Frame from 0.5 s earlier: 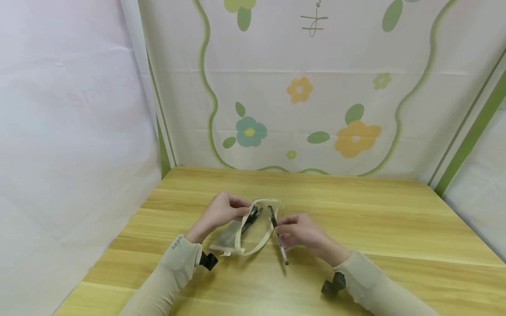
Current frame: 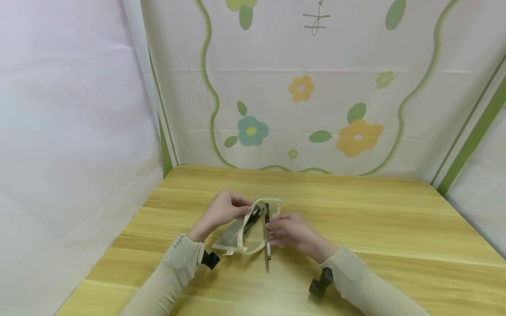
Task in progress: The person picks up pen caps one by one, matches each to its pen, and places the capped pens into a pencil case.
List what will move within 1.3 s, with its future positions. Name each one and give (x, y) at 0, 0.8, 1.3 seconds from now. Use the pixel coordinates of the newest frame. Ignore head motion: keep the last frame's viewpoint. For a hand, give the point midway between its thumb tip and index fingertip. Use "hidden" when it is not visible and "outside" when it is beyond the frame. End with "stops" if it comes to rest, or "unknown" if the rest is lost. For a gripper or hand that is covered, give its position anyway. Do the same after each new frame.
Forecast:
black capped pen: (267, 232) (253, 225) hidden

